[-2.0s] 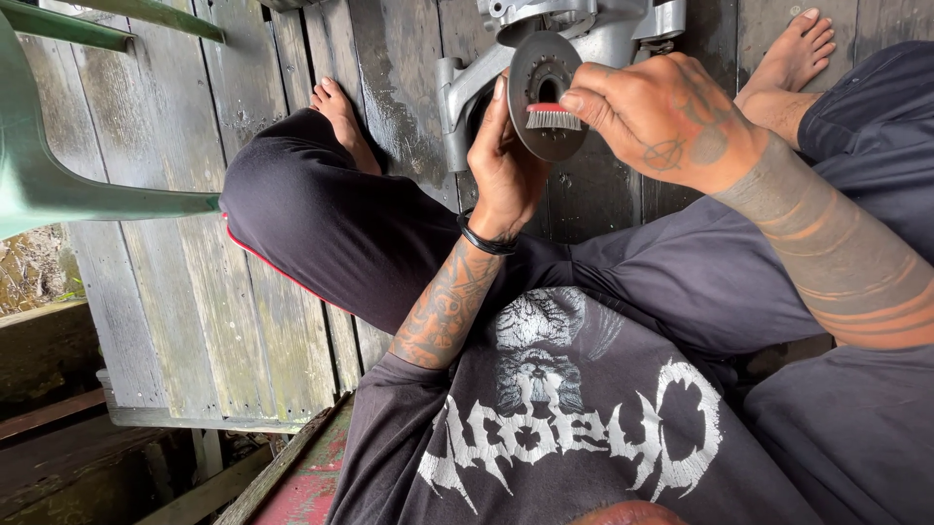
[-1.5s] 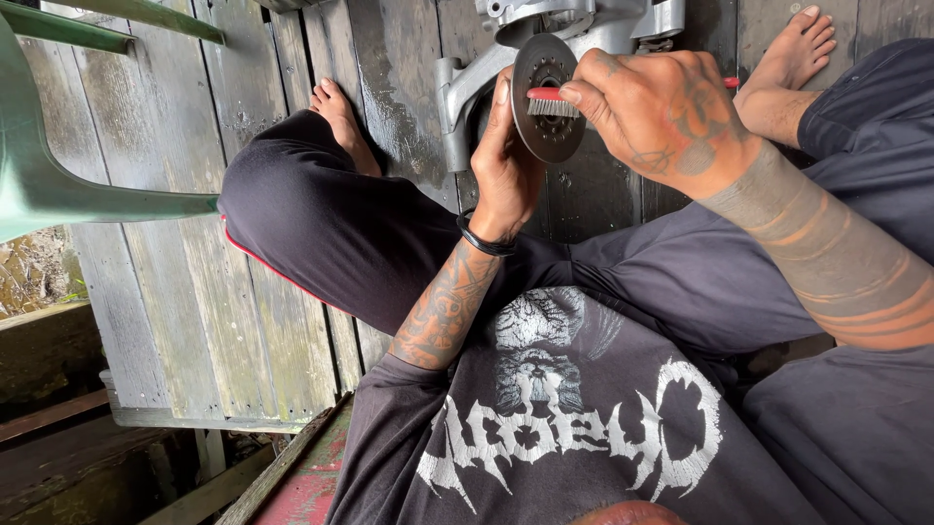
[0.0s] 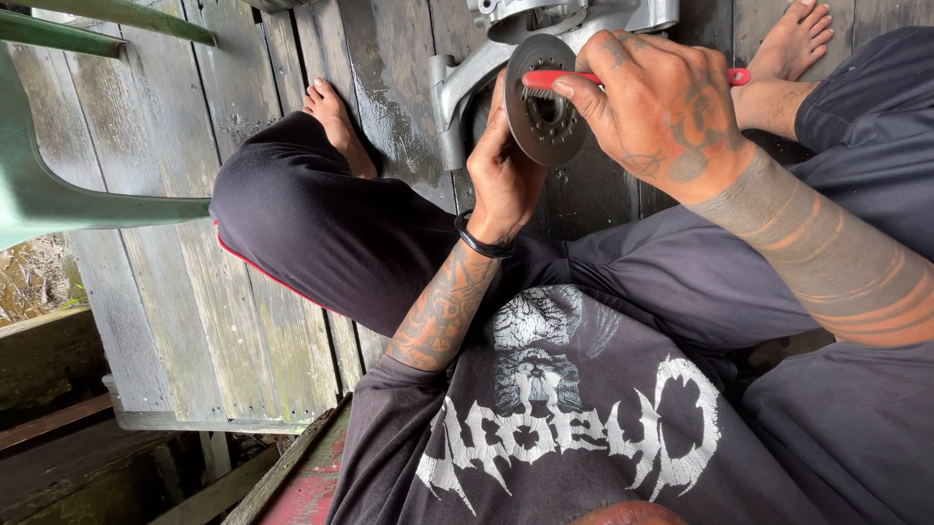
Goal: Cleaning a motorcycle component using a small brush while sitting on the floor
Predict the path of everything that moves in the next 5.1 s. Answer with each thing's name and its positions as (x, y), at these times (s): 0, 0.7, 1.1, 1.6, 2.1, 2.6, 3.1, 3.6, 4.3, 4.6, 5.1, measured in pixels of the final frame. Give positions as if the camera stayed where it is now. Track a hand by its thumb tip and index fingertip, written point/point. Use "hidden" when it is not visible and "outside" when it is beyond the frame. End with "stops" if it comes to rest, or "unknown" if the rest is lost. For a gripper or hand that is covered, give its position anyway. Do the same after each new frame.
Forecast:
round metal pulley disc: (546, 101) (545, 102) (544, 102) (547, 102) (549, 103) (548, 103) (548, 105) (550, 104) (536, 110) (544, 119) (544, 123)
red toothbrush: (630, 79) (631, 83) (627, 88) (628, 89) (629, 89) (627, 86) (628, 88) (628, 93) (600, 111) (630, 74) (622, 80)
left hand: (509, 98)/(536, 73) (507, 98)/(536, 79) (509, 100)/(535, 80) (510, 99)/(536, 71) (513, 100)/(539, 73) (510, 102)/(542, 77) (509, 105)/(544, 83) (513, 107)/(546, 87) (505, 114)/(538, 98) (509, 116)/(538, 107) (508, 120)/(535, 112)
right hand: (551, 83)/(595, 68) (550, 88)/(596, 71) (551, 94)/(595, 79) (552, 96)/(595, 84) (555, 95)/(597, 82) (554, 94)/(596, 81) (553, 96)/(596, 82) (547, 105)/(601, 89) (534, 127)/(572, 110) (547, 97)/(593, 86) (539, 108)/(582, 89)

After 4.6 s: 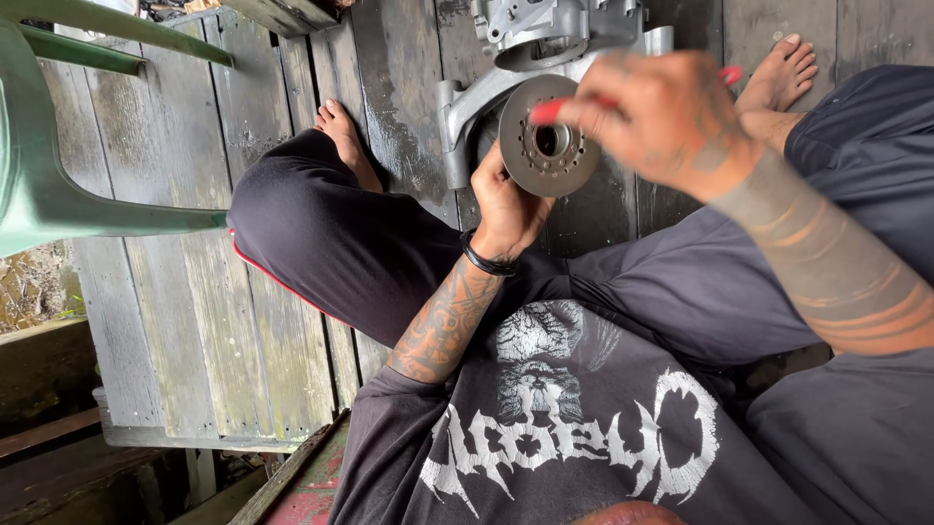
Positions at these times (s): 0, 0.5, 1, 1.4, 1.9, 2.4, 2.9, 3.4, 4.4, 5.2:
round metal pulley disc: (549, 137) (549, 141) (552, 140) (563, 151) (559, 149) (549, 150) (544, 147) (544, 143) (558, 155) (529, 143)
red toothbrush: (630, 96) (624, 101) (609, 132) (636, 99) (641, 109) (621, 139) (612, 142) (613, 129) (623, 110) (658, 67)
right hand: (554, 115)/(596, 106) (547, 125)/(586, 109) (538, 155)/(576, 146) (564, 112)/(592, 107) (555, 129)/(602, 119) (543, 161)/(590, 147) (540, 179)/(581, 155) (539, 174)/(583, 145) (553, 144)/(579, 130) (569, 111)/(604, 104)

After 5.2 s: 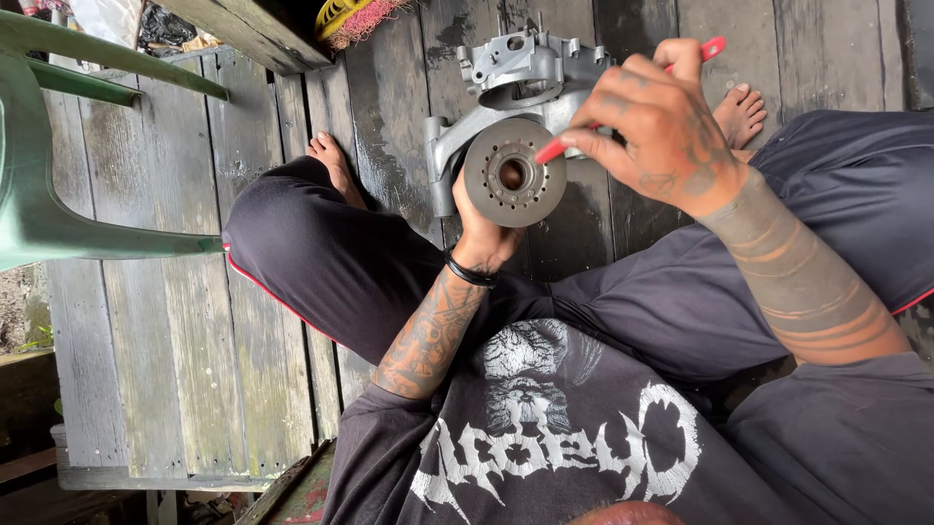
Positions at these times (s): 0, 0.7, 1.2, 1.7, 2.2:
round metal pulley disc: (514, 172) (536, 189) (516, 177) (511, 175) (507, 174)
red toothbrush: (626, 104) (608, 115) (620, 103) (612, 121) (584, 154)
right hand: (550, 140)/(580, 134) (535, 145)/(557, 138) (545, 133)/(572, 129) (541, 161)/(567, 151) (525, 186)/(547, 177)

